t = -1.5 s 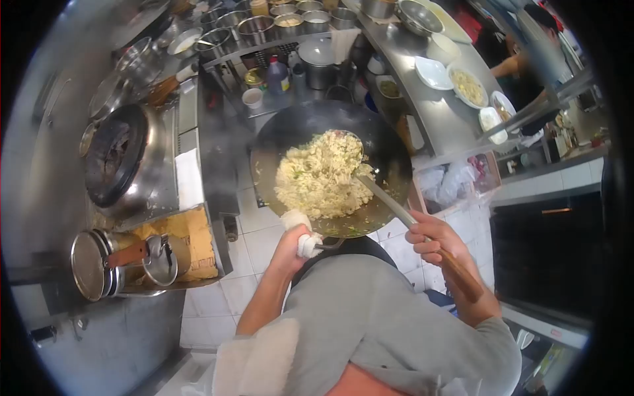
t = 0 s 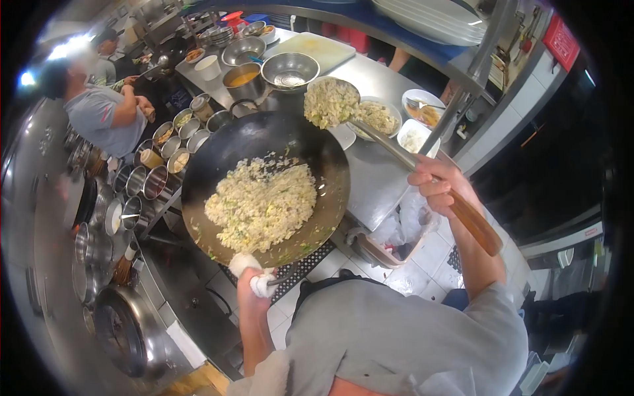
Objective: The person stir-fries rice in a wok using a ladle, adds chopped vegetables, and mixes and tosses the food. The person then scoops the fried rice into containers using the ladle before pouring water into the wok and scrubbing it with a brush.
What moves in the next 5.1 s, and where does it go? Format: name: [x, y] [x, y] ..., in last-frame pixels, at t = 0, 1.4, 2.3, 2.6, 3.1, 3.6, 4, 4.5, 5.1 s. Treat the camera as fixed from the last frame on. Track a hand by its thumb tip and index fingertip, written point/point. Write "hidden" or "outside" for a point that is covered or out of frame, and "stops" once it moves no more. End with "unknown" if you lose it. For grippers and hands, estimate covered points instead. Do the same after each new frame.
black wok: [266, 190] [265, 277] [265, 285] [269, 284] [275, 289] [245, 293] [233, 284] [277, 301] [269, 142]
steel ladle with wooden handle: [394, 150] [364, 168] [359, 188] [369, 212] [331, 298] [384, 311] [294, 319] [334, 308] [375, 107]
small white cloth: [253, 274] [282, 348] [276, 354] [278, 355] [281, 363] [263, 359] [264, 347] [285, 352] [267, 225]
left hand: [255, 269]/[257, 273] [278, 344]/[282, 341] [275, 350]/[279, 348] [278, 351]/[282, 349] [280, 362]/[284, 357] [266, 355]/[268, 360] [271, 346]/[268, 337] [288, 349]/[292, 348] [271, 220]/[274, 221]
right hand: [423, 162]/[423, 162] [391, 204]/[384, 180] [378, 226]/[379, 198] [392, 253]/[390, 221] [381, 325]/[365, 304] [407, 357]/[407, 318] [327, 341]/[309, 314] [358, 320]/[345, 307] [404, 117]/[395, 111]

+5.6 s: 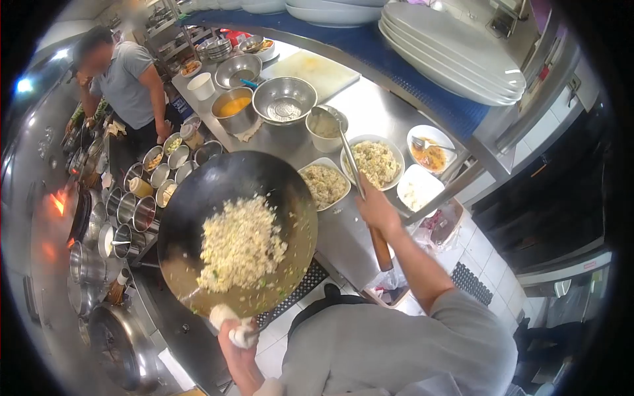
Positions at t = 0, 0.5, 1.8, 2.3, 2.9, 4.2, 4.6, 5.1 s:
black wok: [238, 236] [220, 301] [232, 356] [244, 337] [243, 230] [233, 308] [239, 340] [202, 354]
steel ladle with wooden handle: [353, 170] [355, 167] [275, 385] [311, 353] [372, 170] [290, 279] [278, 373] [292, 395]
small white cloth: [234, 325] [240, 373] [245, 390] [256, 388] [236, 315] [243, 373] outside outside
left hand: [232, 320]/[237, 320] [238, 369]/[242, 363] [250, 390]/[250, 387] [258, 384]/[262, 386] [240, 310]/[238, 312] [241, 368]/[245, 367] [245, 394]/[249, 391] [236, 395]/[241, 392]
right hand: [360, 197]/[365, 171] [355, 189]/[353, 176] outside/[284, 383] [344, 369]/[328, 356] [395, 204]/[382, 180] [335, 309]/[315, 276] [331, 391]/[309, 378] outside/[326, 395]

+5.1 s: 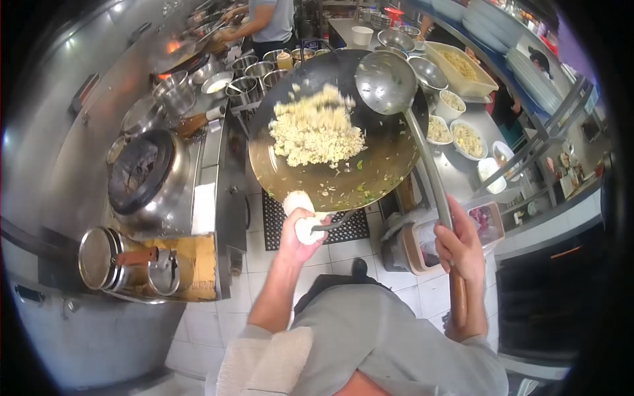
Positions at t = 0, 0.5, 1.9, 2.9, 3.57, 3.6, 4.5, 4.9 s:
black wok: [338, 132] [318, 168] [376, 135] [297, 165] [301, 167] [310, 161] [341, 162] [349, 174]
steel ladle with wooden handle: [430, 166] [353, 204] [492, 164] [468, 166] [478, 164] [480, 163] [483, 164] [470, 171]
small white cloth: [303, 217] [299, 235] [337, 181] [259, 214] [263, 213] [272, 206] [310, 213] [322, 231]
left hand: [306, 214]/[316, 212] [307, 236]/[310, 230] [341, 178]/[343, 180] [259, 208]/[267, 215] [269, 213]/[270, 219] [275, 200]/[280, 209] [312, 208]/[316, 210] [324, 224]/[325, 227]
right hand: [441, 229]/[444, 197] [375, 224]/[362, 210] [487, 180]/[492, 175] [458, 199]/[470, 183] [471, 187]/[483, 174] [471, 185]/[484, 173] [477, 195]/[489, 177] [463, 201]/[475, 184]

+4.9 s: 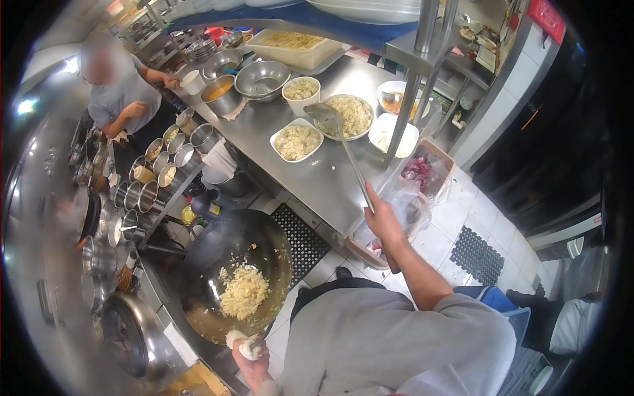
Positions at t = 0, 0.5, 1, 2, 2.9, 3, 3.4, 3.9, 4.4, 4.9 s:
black wok: [234, 277] [235, 278] [217, 290] [236, 297] [229, 207] [228, 205] [219, 234] [210, 261] [202, 265] [209, 258]
steel ladle with wooden handle: [356, 170] [293, 234] [268, 301] [272, 329] [323, 141] [324, 118] [323, 108] [325, 114] [319, 113] [327, 108]
small white cloth: [245, 344] [247, 346] [235, 358] [255, 340] [231, 293] [229, 293] [230, 308] [224, 322] [214, 325] [221, 324]
left hand: [242, 338]/[246, 338] [247, 342]/[249, 342] [230, 350]/[233, 347] [258, 336]/[258, 334] [230, 290]/[235, 289] [228, 288]/[234, 286] [229, 303]/[233, 298] [221, 318]/[225, 315] [213, 321]/[217, 320] [216, 319]/[227, 317]
right hand: [367, 211]/[370, 181] [341, 274]/[329, 242] [319, 346]/[304, 310] [288, 338]/[280, 324] [355, 159]/[342, 146] [348, 135]/[339, 125] [329, 119]/[327, 113] [333, 136]/[336, 113] [329, 143]/[330, 119] [331, 134]/[337, 113]

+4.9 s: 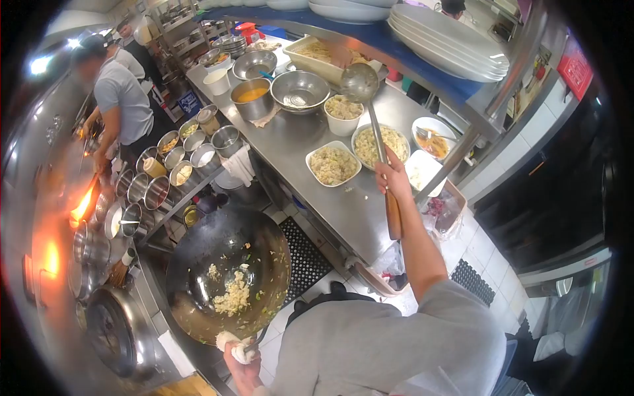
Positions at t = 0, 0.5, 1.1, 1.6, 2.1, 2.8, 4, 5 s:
black wok: [229, 276] [251, 260] [221, 257] [236, 269] [287, 318] [264, 317] [241, 272] [232, 142]
steel ladle with wooden handle: [378, 141] [311, 261] [326, 318] [330, 341] [360, 348] [384, 206] [380, 194] [304, 170]
small white cloth: [237, 346] [269, 341] [257, 348] [290, 365] [292, 371] [284, 368] [272, 352] [229, 215]
left hand: [232, 341]/[244, 340] [269, 336]/[272, 333] [256, 344]/[259, 337] [297, 362]/[292, 359] [288, 362]/[291, 366] [281, 361]/[285, 361] [271, 347]/[273, 345] [236, 215]/[239, 209]
right hand: [380, 168]/[385, 147] [364, 266]/[328, 262] [358, 357]/[351, 318] [350, 368]/[343, 337] [381, 360]/[367, 345] [386, 234]/[388, 206] [390, 231]/[391, 203] [340, 197]/[330, 177]

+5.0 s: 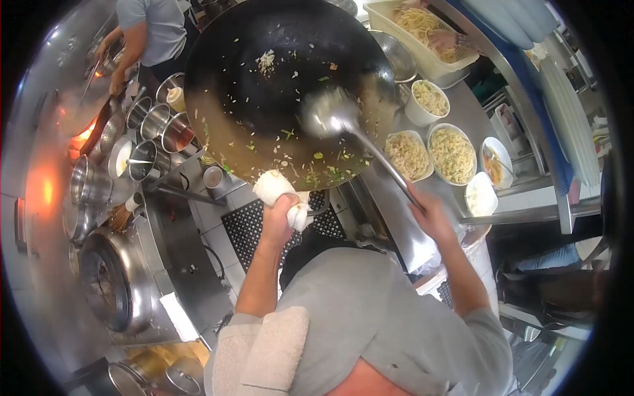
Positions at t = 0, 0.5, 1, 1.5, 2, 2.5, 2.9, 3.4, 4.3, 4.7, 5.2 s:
black wok: [290, 91] [300, 103] [304, 98] [303, 91] [230, 165] [182, 276] [162, 281] stops
steel ladle with wooden handle: [381, 161] [428, 178] [432, 184] [466, 201] [365, 210] [267, 196] [120, 240] [110, 244] [109, 205] [129, 217] [138, 221]
small white cloth: [281, 197] [299, 211] [311, 205] [323, 194] [235, 288] [236, 320] [191, 291] [302, 300] [338, 285] [334, 271] [320, 273]
left hand: [292, 200]/[295, 192] [308, 211]/[313, 207] [321, 202]/[326, 201] [331, 187]/[334, 186] [229, 280]/[234, 275] [232, 314]/[233, 313] [184, 289]/[185, 285] [294, 304]/[294, 298] [333, 281]/[332, 286] [334, 265]/[328, 269] [321, 262]/[318, 267]
right hand: [412, 206]/[410, 183] [459, 218]/[455, 200] [463, 225]/[460, 206] [489, 243]/[489, 226] [405, 261]/[385, 220] [314, 198]/[290, 192] [145, 231]/[136, 233] [114, 231]/[114, 229] [108, 199]/[111, 196] [131, 190]/[131, 209] [156, 199]/[151, 203]

